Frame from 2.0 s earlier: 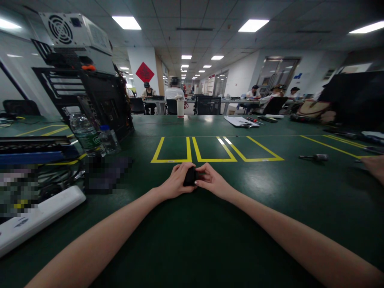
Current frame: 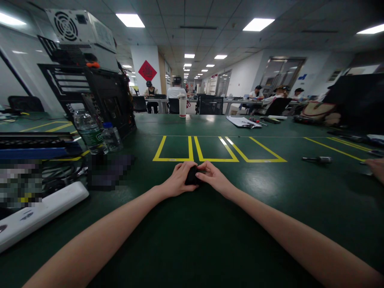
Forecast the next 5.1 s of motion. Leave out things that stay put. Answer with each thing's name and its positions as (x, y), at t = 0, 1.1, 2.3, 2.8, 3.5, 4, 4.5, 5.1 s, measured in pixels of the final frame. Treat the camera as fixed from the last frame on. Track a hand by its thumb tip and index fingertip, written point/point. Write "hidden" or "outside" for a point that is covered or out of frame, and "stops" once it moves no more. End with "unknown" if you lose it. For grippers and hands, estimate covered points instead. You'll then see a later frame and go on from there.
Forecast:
black computer mouse: (192, 176) (192, 176) (192, 176) (192, 176) (191, 171) (190, 172) (95, 221) (85, 219)
left hand: (196, 187)/(199, 166) (196, 187)/(199, 166) (196, 187)/(199, 167) (196, 187)/(200, 166) (197, 180)/(195, 162) (195, 182)/(192, 165) (100, 233)/(108, 202) unknown
right hand: (198, 175)/(198, 170) (198, 180)/(200, 171) (198, 179)/(198, 170) (198, 177)/(198, 169) (203, 175)/(205, 164) (203, 186)/(201, 172) (101, 235)/(109, 201) (87, 224)/(94, 205)

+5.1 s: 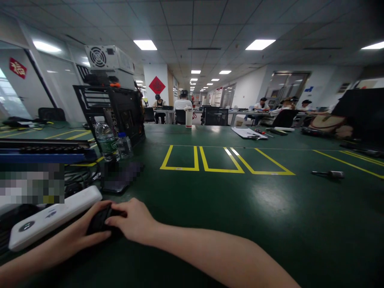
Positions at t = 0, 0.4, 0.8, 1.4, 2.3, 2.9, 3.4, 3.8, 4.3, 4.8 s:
black computer mouse: (101, 221) (196, 177) (201, 184) stops
right hand: (103, 225)/(108, 208) (197, 180)/(197, 172) (205, 190)/(205, 179) (206, 189)/(207, 180) (206, 182)/(206, 179) (207, 183)/(207, 179) (206, 189)/(207, 179) (206, 182)/(205, 178) (207, 184)/(207, 179) (206, 190)/(207, 179)

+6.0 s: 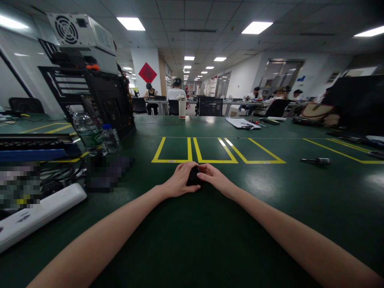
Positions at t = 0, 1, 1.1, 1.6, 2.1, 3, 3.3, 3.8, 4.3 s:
right hand: (199, 175)/(198, 169) (200, 183)/(200, 172) (200, 184)/(200, 172) (199, 180)/(199, 170) (199, 177)/(199, 170) (199, 179)/(199, 170) (199, 180)/(200, 171) (199, 182)/(199, 171) (198, 177)/(197, 169)

